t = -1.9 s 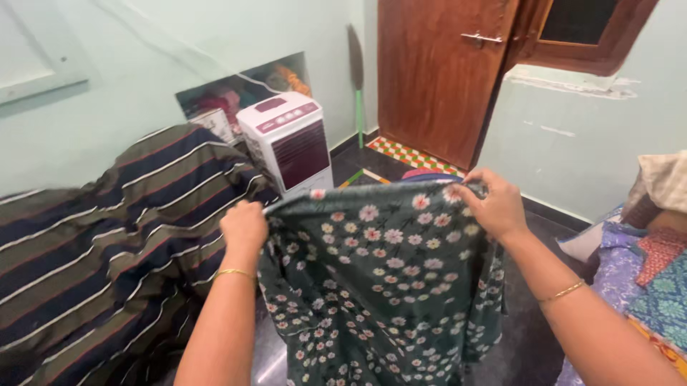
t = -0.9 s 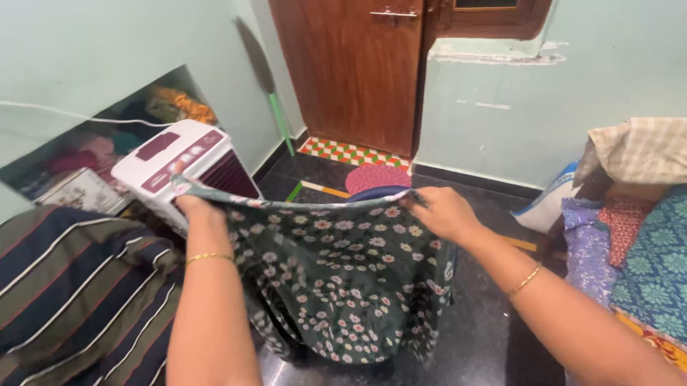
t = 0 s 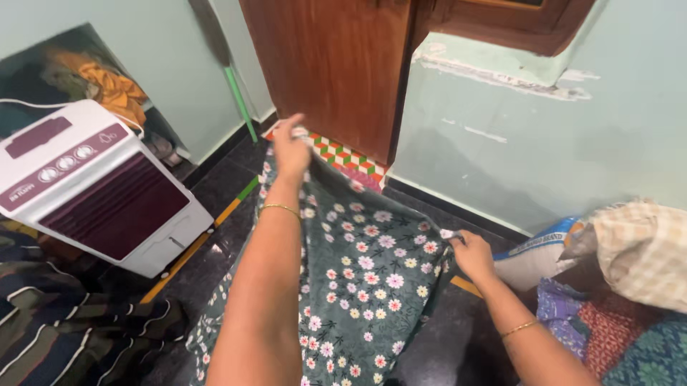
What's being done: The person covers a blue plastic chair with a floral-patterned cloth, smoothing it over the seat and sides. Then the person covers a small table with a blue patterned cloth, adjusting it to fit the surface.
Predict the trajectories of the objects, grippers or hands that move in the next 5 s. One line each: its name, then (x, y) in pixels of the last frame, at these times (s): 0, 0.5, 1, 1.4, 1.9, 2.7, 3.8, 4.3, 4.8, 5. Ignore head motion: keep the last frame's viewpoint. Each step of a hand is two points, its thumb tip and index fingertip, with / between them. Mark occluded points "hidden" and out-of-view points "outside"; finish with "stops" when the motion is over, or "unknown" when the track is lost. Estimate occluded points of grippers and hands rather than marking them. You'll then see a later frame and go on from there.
green floral cloth: (349, 279) (335, 307) (327, 325) (302, 327) (296, 338) (315, 303) (318, 300) (341, 278) (348, 271) (348, 266)
left hand: (300, 143)/(300, 117) (344, 195)/(349, 182) (323, 242)/(325, 224) (268, 270)/(270, 239) (262, 313)/(258, 273) (297, 314)/(302, 290) (287, 292)/(289, 269) (292, 278)/(291, 253) (298, 274)/(298, 250) (298, 275)/(297, 250)
right hand: (451, 237)/(452, 235) (418, 242)/(423, 236) (375, 249)/(380, 234) (359, 263)/(374, 241) (364, 329)/(382, 296) (385, 281)/(380, 255) (314, 313)/(335, 293) (330, 303)/(352, 283) (333, 293)/(353, 274) (337, 291)/(360, 273)

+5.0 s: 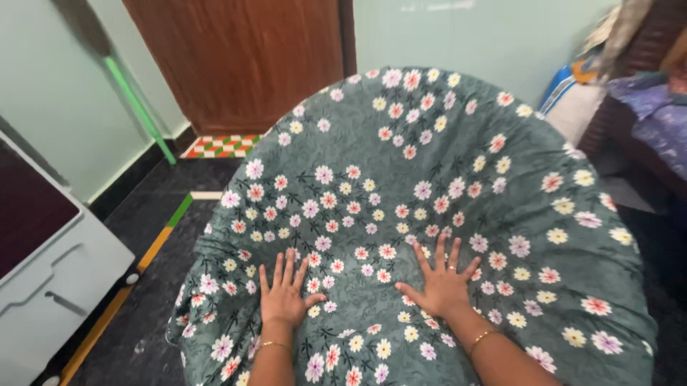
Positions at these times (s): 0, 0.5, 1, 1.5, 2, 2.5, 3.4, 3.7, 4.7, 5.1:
green floral cloth: (397, 241) (397, 235) (391, 224) (388, 222) (375, 240) (388, 248) (407, 256) (412, 259) (398, 247) (389, 252)
left hand: (324, 295)/(303, 258) (353, 323)/(331, 278) (358, 294)/(334, 255) (360, 287)/(333, 250) (363, 306)/(331, 277) (438, 357)/(407, 306) outside (388, 365)/(379, 351) outside outside
right hand: (399, 287)/(418, 245) (398, 310)/(422, 267) (393, 277)/(411, 236) (397, 270)/(411, 237) (485, 366)/(475, 308) (551, 285)/(583, 233) outside (588, 303)/(581, 294) (604, 293)/(623, 279) (660, 302)/(669, 271)

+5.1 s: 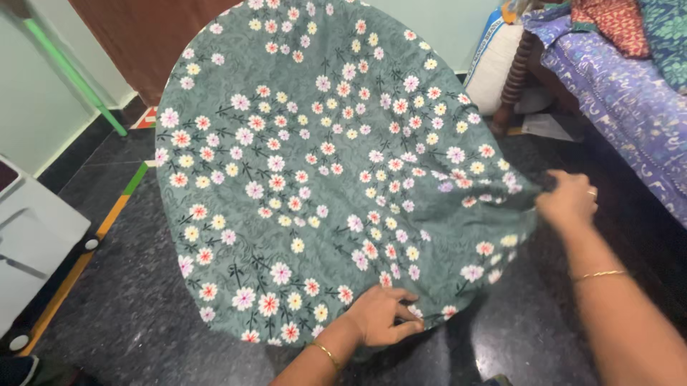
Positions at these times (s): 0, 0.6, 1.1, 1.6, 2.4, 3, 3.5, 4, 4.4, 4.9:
green floral cloth: (333, 177) (344, 178) (344, 169) (361, 169) (360, 168) (348, 173) (345, 166) (344, 164) (356, 167) (355, 152)
left hand: (417, 330)/(418, 321) (367, 265)/(328, 231) (362, 340)/(376, 267) (347, 202)/(313, 179) (338, 222)/(305, 197) (323, 249)/(287, 214) (313, 203)/(293, 170) (314, 199)/(295, 172) (331, 188)/(316, 175) (339, 188)/(327, 159)
right hand: (539, 196)/(547, 173) (393, 226)/(408, 192) (388, 220)/(401, 182) (400, 172)/(418, 149) (397, 206)/(416, 177) (379, 230)/(396, 191) (363, 195)/(381, 163) (364, 193)/(380, 163) (361, 187)/(381, 161) (346, 181)/(360, 153)

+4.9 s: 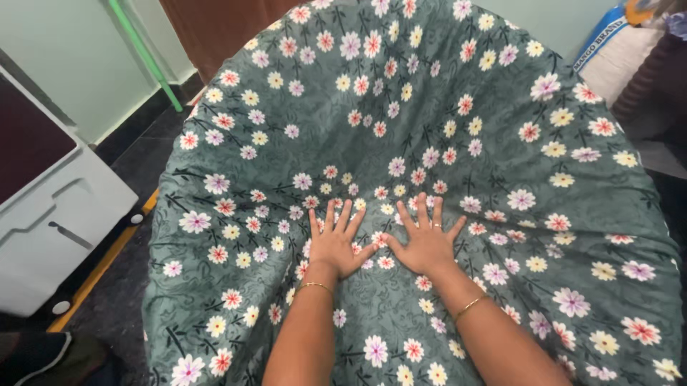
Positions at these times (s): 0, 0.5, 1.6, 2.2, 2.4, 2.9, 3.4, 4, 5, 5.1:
green floral cloth: (397, 204) (401, 206) (396, 233) (393, 231) (391, 232) (403, 261) (404, 279) (417, 296) (352, 280) (355, 269)
left hand: (377, 249)/(362, 210) (376, 244)/(356, 211) (352, 338)/(307, 302) (372, 353)/(326, 296) (360, 339)/(319, 293) outside outside/(195, 373) (242, 378)/(254, 357) outside outside/(432, 374)
right hand: (386, 240)/(402, 204) (386, 242)/(404, 205) (453, 304)/(464, 263) (432, 290)/(455, 253) (430, 284)/(452, 247) outside outside outside (554, 339)/(617, 286) (553, 318)/(617, 264)

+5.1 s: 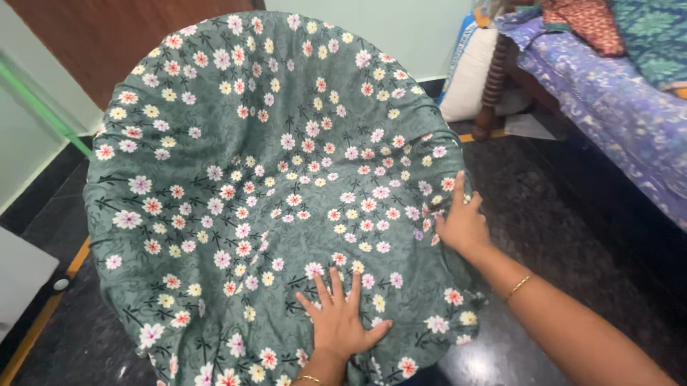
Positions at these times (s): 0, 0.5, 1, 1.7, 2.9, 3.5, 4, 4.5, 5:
green floral cloth: (290, 204) (294, 194) (296, 199) (284, 185) (276, 198) (270, 202) (243, 198) (231, 214) (230, 222)
blue plastic chair: hidden (394, 343) (347, 286) (290, 218) (280, 227) (275, 225) (248, 222) (242, 231) (241, 239)
left hand: (390, 322)/(354, 268) (392, 279)/(359, 242) outside/(393, 380) (285, 379)/(322, 317) (235, 382)/(238, 327) (338, 293)/(316, 247) (198, 340)/(205, 313) (357, 194)/(312, 139) (320, 290)/(293, 213)
right hand: (436, 218)/(465, 171) (394, 253)/(393, 214) (439, 337)/(441, 334) (444, 182)/(457, 167) (337, 264)/(323, 218) (360, 144)/(363, 94) (320, 173)/(337, 125) (337, 104)/(360, 53) (336, 65)/(362, 8)

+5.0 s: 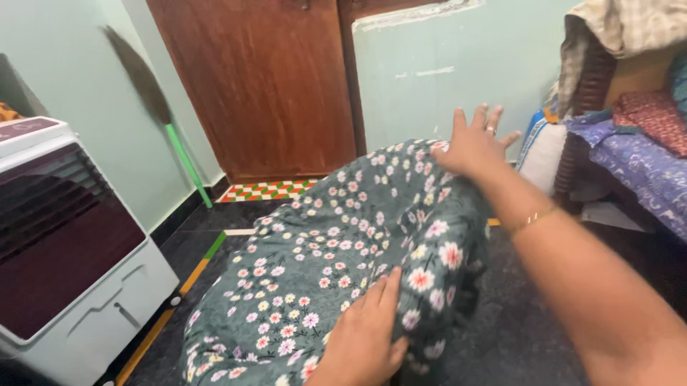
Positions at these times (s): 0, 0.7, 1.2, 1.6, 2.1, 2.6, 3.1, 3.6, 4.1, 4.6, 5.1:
green floral cloth: (333, 268) (338, 265) (350, 260) (359, 249) (386, 255) (385, 250) (393, 244) (408, 247) (417, 246) (419, 248) (394, 248)
blue plastic chair: (338, 284) (342, 288) (349, 283) (358, 271) (386, 277) (385, 272) (394, 271) hidden hidden hidden outside
left hand: (404, 346)/(390, 269) (378, 350)/(367, 278) (392, 366)/(347, 277) (359, 374)/(353, 319) outside/(346, 338) outside/(338, 369) outside/(434, 354) outside/(369, 343) outside/(436, 353) (408, 365)/(376, 313) outside/(418, 363)
right hand: (435, 154)/(463, 112) (371, 283)/(372, 274) (436, 230)/(437, 232) (383, 320)/(386, 310) (455, 295)/(450, 284) (367, 358)/(386, 355) (485, 295)/(489, 289) (410, 335)/(418, 299) (462, 314)/(460, 288) (384, 321)/(387, 292) outside/(468, 353)

